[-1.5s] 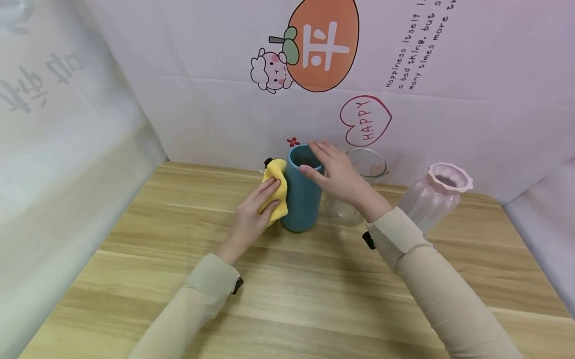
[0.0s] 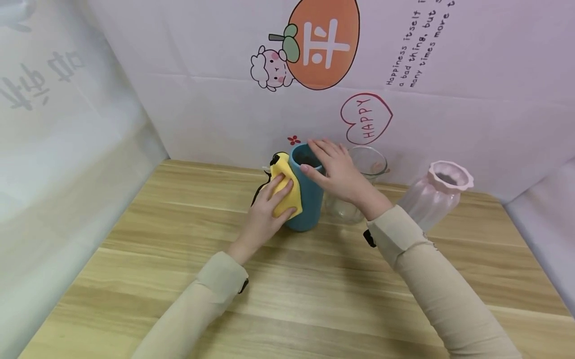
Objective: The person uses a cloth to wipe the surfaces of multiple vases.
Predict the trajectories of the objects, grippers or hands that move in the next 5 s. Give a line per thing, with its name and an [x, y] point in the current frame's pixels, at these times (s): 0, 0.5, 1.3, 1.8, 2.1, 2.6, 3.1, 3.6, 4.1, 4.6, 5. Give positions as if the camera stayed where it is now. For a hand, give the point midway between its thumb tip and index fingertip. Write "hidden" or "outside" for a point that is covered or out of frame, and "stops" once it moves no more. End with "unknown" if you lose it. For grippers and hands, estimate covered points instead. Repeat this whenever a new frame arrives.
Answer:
yellow cloth with black trim: [284, 185] [277, 202] [281, 185] [278, 201] [275, 198] [282, 185] [275, 205] [276, 183] [278, 200] [275, 201] [285, 188]
left hand: [299, 196] [290, 210] [293, 193] [291, 208] [287, 205] [299, 195] [288, 210] [291, 193] [293, 207] [287, 207] [302, 198]

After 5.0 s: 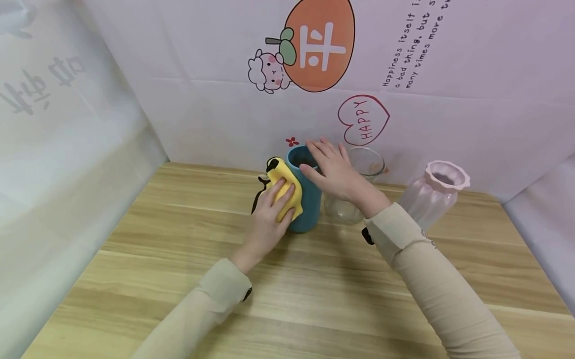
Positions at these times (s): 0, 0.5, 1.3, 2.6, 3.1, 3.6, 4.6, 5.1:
yellow cloth with black trim: [283, 189] [278, 208] [280, 188] [279, 192] [275, 205] [282, 183] [287, 187] [280, 195]
left hand: [300, 199] [296, 218] [295, 196] [291, 195] [286, 205] [297, 188] [299, 189] [293, 200]

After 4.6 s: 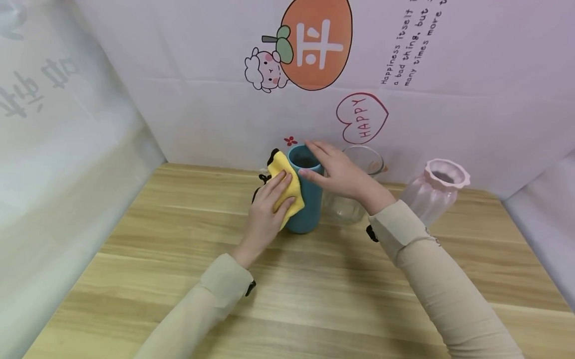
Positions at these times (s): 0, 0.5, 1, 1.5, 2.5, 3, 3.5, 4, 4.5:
yellow cloth with black trim: [285, 186] [279, 195] [275, 195] [283, 188] [280, 190] [277, 203] [278, 190] [278, 183] [271, 199]
left hand: [297, 189] [292, 200] [287, 198] [298, 194] [290, 194] [289, 205] [288, 191] [291, 187] [282, 200]

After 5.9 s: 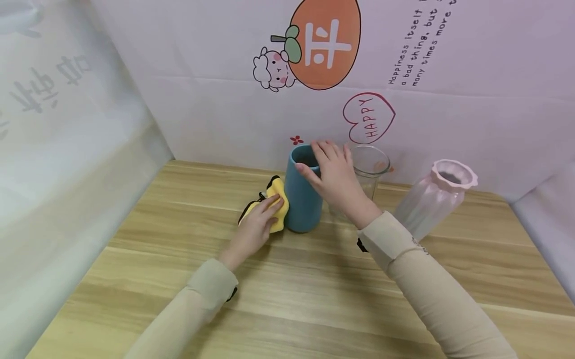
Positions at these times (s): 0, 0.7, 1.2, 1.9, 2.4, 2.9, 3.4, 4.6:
yellow cloth with black trim: [270, 205] [283, 184] [275, 204] [284, 186] [275, 207] [286, 174] [282, 195] [283, 182]
left hand: [286, 208] [298, 191] [289, 206] [300, 195] [292, 209] [302, 181] [299, 202] [301, 191]

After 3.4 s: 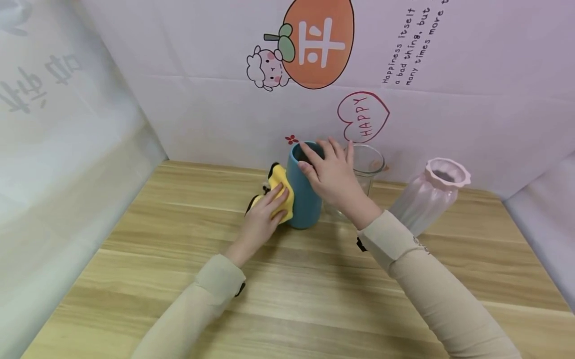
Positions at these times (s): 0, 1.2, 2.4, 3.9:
yellow cloth with black trim: [277, 194] [277, 182] [276, 177] [270, 200]
left hand: [294, 202] [295, 191] [293, 186] [281, 207]

